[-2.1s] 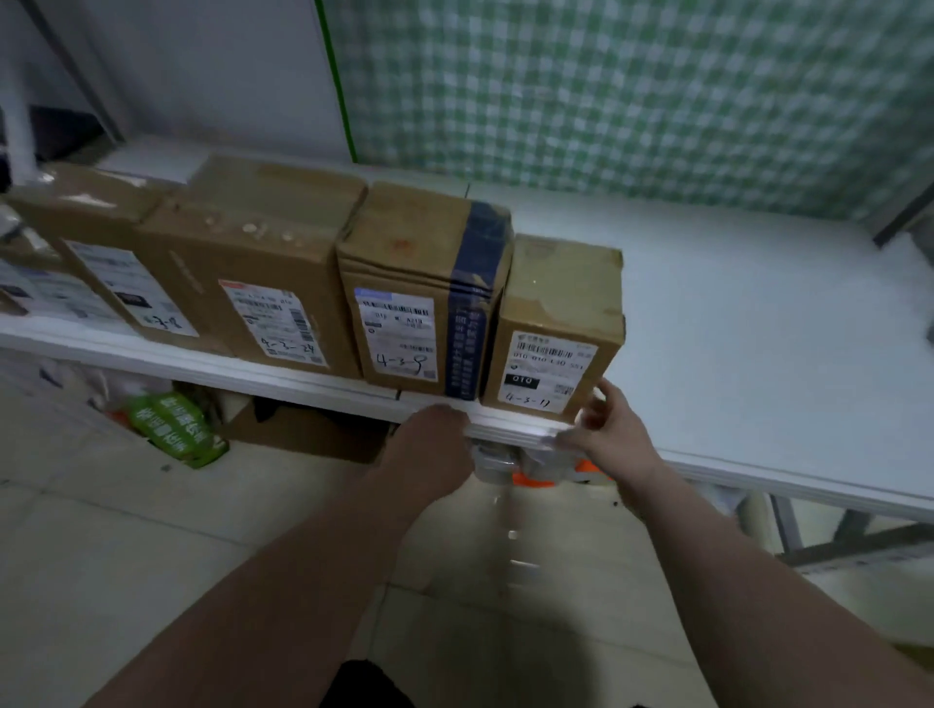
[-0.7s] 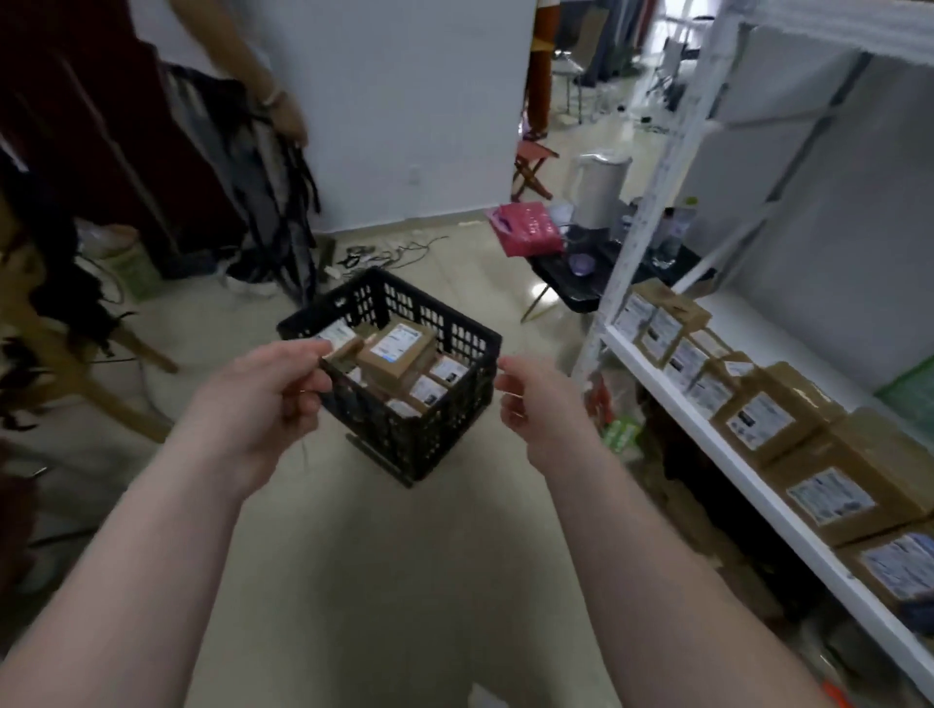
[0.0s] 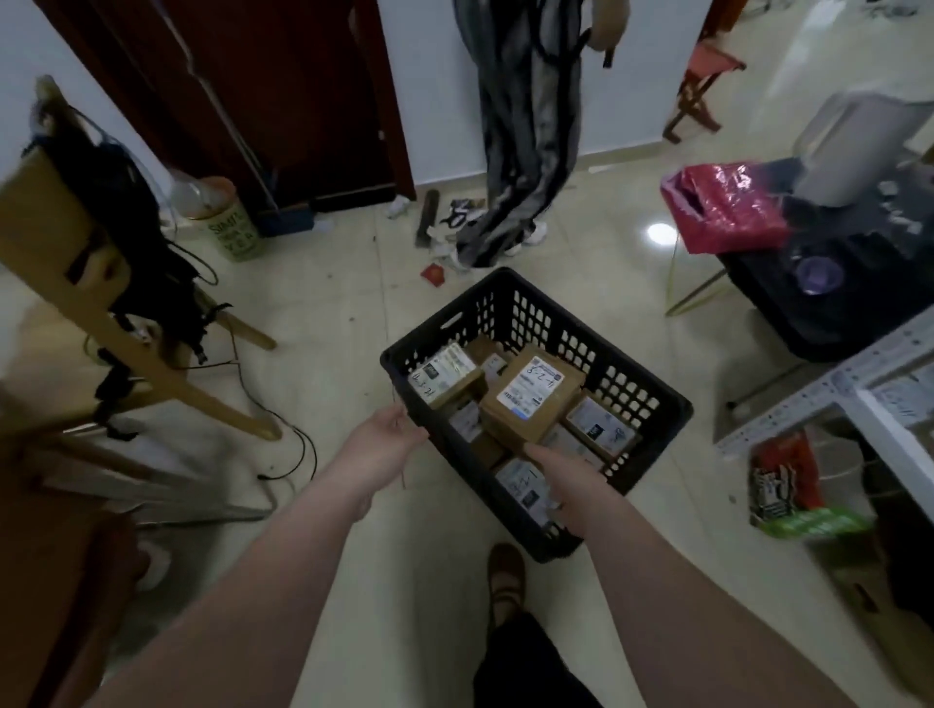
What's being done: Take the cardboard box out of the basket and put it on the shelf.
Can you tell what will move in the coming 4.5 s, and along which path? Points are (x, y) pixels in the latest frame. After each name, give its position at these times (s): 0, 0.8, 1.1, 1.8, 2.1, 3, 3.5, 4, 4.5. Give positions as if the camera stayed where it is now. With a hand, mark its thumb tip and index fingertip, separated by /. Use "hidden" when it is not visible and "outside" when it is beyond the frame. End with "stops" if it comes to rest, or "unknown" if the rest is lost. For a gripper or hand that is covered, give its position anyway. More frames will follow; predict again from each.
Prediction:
flat cardboard box labeled 4-2-9: (531, 397) (531, 397) (530, 397) (541, 360) (548, 336) (750, 306) hidden hidden hidden
left hand: (430, 417)/(413, 396) (481, 373)/(477, 374) (501, 386)/(494, 386) (510, 351)/(510, 366) (533, 311)/(520, 288) (725, 201)/(835, 203) unknown
right hand: (513, 442)/(532, 455) (547, 410)/(557, 416) (530, 406)/(536, 421) (561, 354)/(574, 371) (569, 306)/(596, 318) outside unknown

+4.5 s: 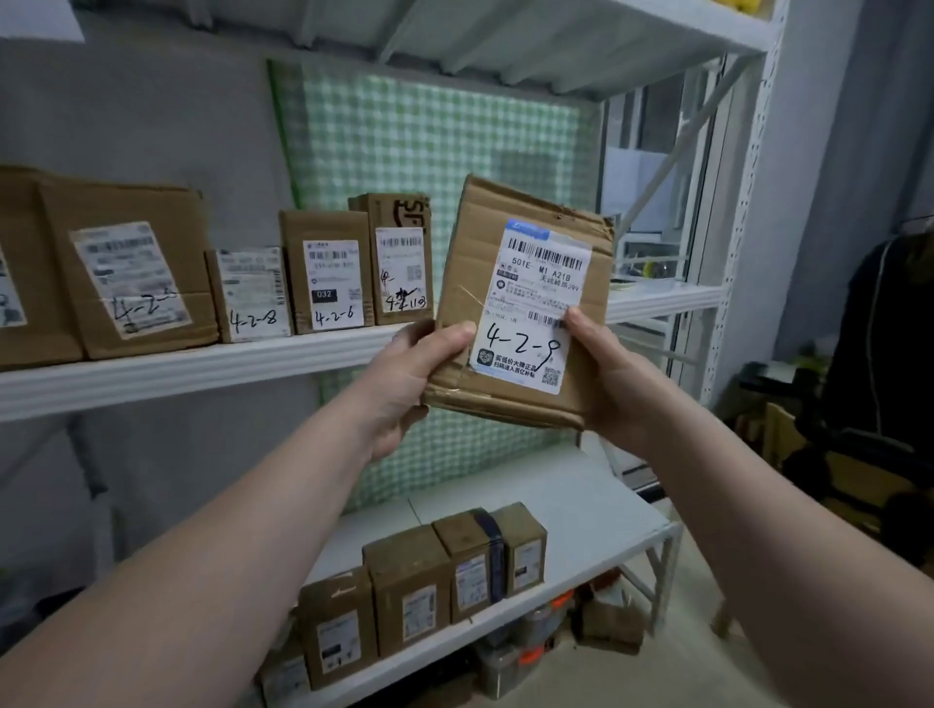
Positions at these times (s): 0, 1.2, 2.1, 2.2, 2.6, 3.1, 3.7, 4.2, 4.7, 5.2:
flat cardboard box labeled 4-2-9: (521, 304) (502, 254) (473, 253) (473, 254) (481, 255) (481, 255) hidden hidden hidden hidden
left hand: (476, 334)/(467, 334) (475, 306)/(431, 282) (447, 326)/(414, 306) (448, 326)/(414, 306) (445, 327)/(415, 305) (394, 429)/(407, 435) unknown
right hand: (554, 315)/(534, 319) (491, 304)/(516, 239) (459, 306)/(493, 238) (458, 307)/(492, 238) (473, 293)/(499, 249) (430, 394)/(429, 401) unknown

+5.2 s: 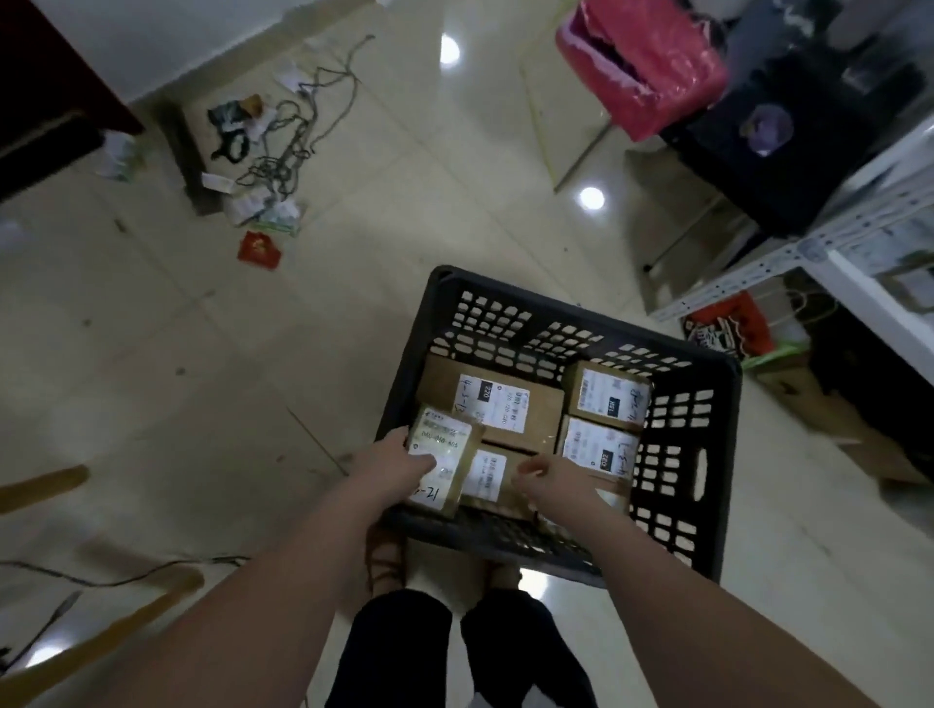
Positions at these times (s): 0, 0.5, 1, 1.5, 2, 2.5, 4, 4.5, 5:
small cardboard box labeled 4-3-21: (442, 458) (443, 463) (494, 433) (544, 402) (593, 425) (717, 443) outside outside outside
left hand: (434, 458)/(420, 434) (444, 444)/(433, 433) (481, 388)/(494, 403) (517, 365)/(524, 346) (597, 405)/(596, 356) (720, 452)/(691, 378) outside outside outside
right hand: (512, 474)/(516, 471) (461, 464)/(480, 454) (525, 428)/(537, 436) (589, 436)/(587, 421) (665, 474)/(649, 466) (825, 557)/(791, 485) outside outside outside

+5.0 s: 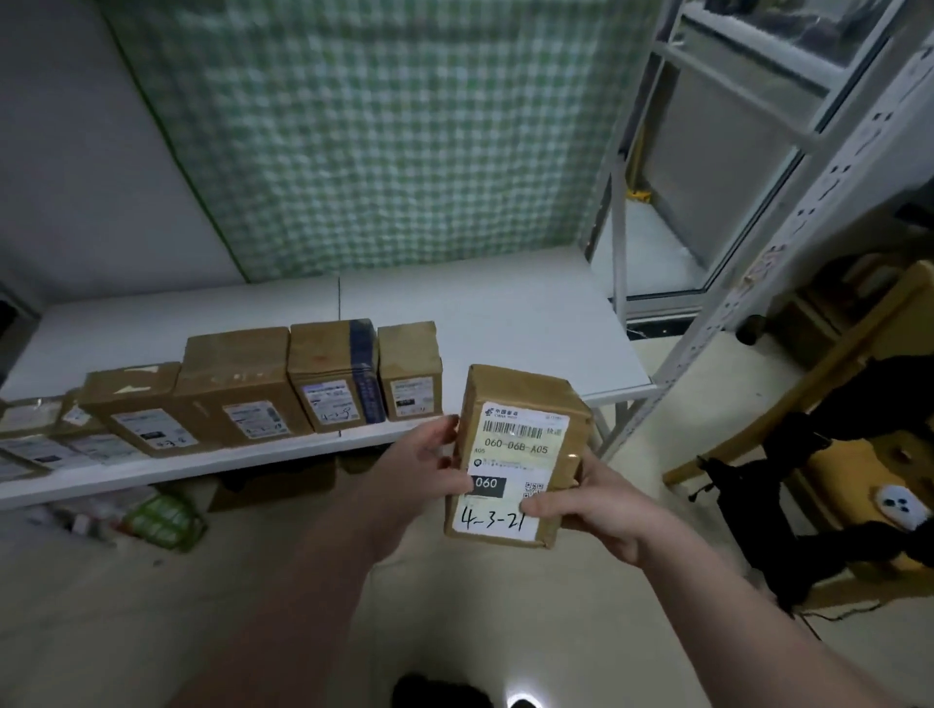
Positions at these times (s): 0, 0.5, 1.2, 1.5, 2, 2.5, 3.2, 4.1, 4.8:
small cardboard box labeled 4-3-21: (517, 457) (505, 380) (479, 373) (471, 372) (465, 366) (466, 367) (478, 368) hidden hidden
left hand: (476, 490)/(484, 427) (443, 404)/(446, 387) (451, 434)/(445, 426) (454, 431)/(447, 427) (451, 438)/(447, 431) (450, 439)/(445, 428) (414, 464)/(416, 471) unknown
right hand: (521, 519)/(519, 447) (504, 418)/(521, 371) (485, 408)/(488, 371) (479, 410)/(485, 369) (469, 404)/(490, 360) (462, 410)/(477, 379) (468, 422)/(470, 414) outside unknown

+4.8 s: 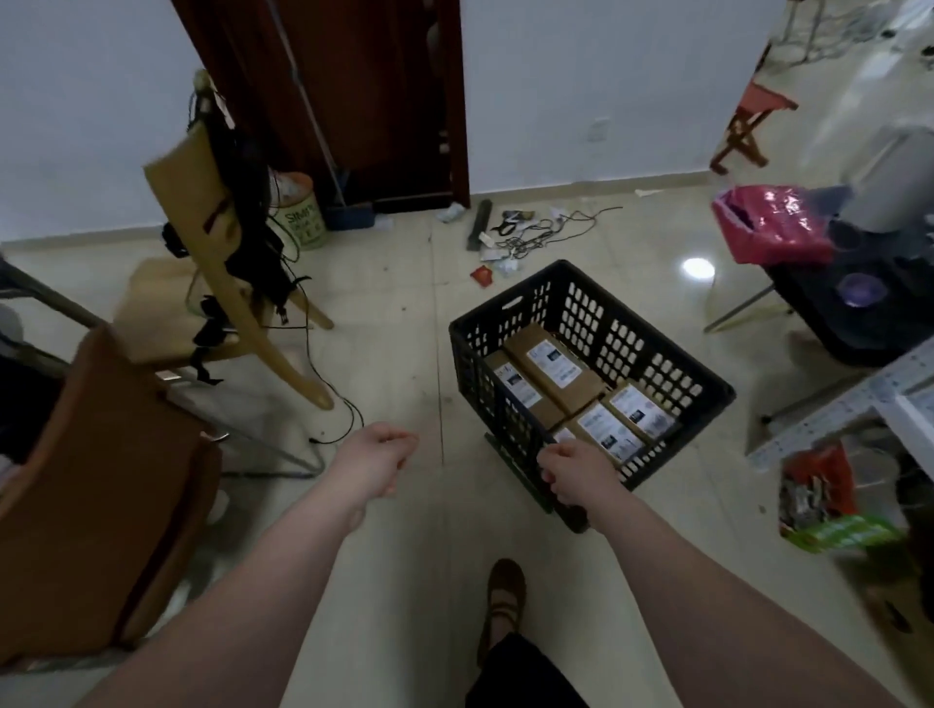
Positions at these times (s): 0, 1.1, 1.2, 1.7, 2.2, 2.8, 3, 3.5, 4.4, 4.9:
long cardboard box labeled 4-3-13: (555, 366) (555, 366) (555, 366) (555, 366) (553, 365) (561, 360) (569, 346) (592, 311) (657, 234) (784, 378)
left hand: (413, 439)/(417, 444) (520, 278)/(523, 278) (525, 285)/(527, 283) (526, 350)/(535, 345) (521, 359)/(538, 348) (535, 362)/(577, 329) (546, 349)/(589, 314) (581, 313)/(578, 272) (614, 204)/(637, 174) (766, 300)/(816, 275)
right hand: (537, 452)/(533, 458) (595, 358)/(601, 364) (587, 357)/(597, 361) (572, 392)/(592, 379) (570, 403)/(584, 382) (582, 392)/(611, 380) (597, 379)/(624, 388) (611, 294)/(619, 329) (628, 244)/(690, 242) (718, 412)/(859, 405)

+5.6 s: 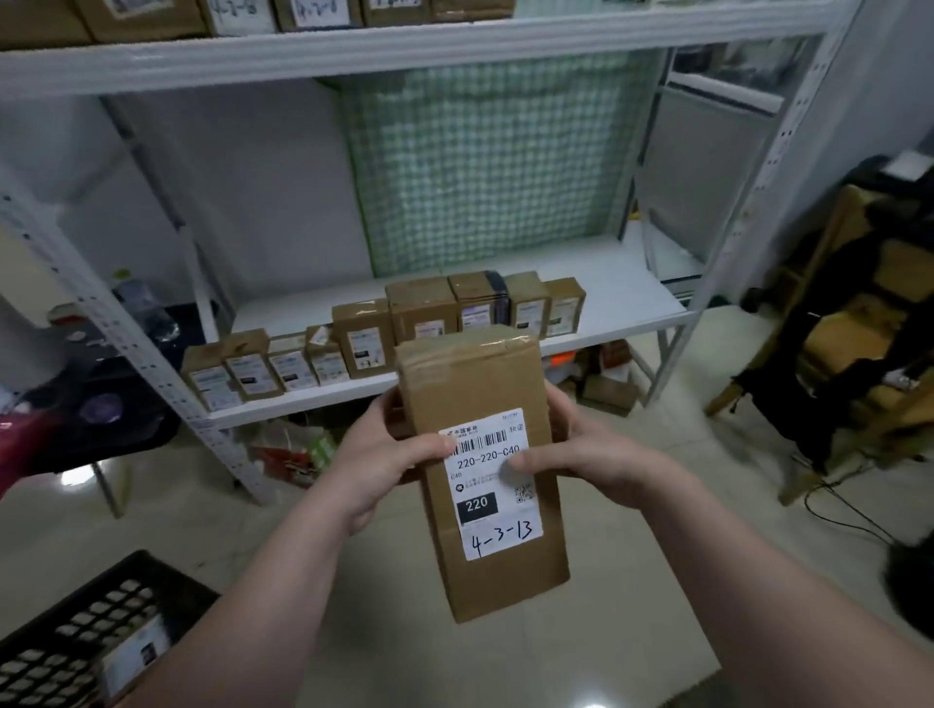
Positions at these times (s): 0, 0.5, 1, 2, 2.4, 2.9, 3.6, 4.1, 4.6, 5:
small cardboard box labeled 4-3-21: (563, 308) (563, 308) (563, 308) (563, 308) (563, 308) (563, 308) (563, 308) (561, 293) (563, 293) (576, 281)
long cardboard box labeled 4-3-13: (485, 474) (576, 374) (632, 290) (635, 256) (620, 271) (610, 274) stops
left hand: (461, 446)/(430, 393) (565, 368)/(537, 331) (623, 302)/(607, 274) (622, 278)/(611, 265) (603, 296)/(598, 300) (609, 324)/(590, 315) (603, 322)/(586, 316) (578, 296)/(573, 284) (573, 304)/(573, 283) (568, 296)/(564, 284)
right hand: (506, 472)/(503, 375) (584, 388)/(588, 346) (633, 323)/(644, 302) (636, 283)/(635, 271) (621, 303)/(621, 294) (605, 316)/(607, 307) (603, 309)/(609, 301) (597, 307)/(603, 301) (602, 309)/(606, 306) (604, 316)/(608, 319)

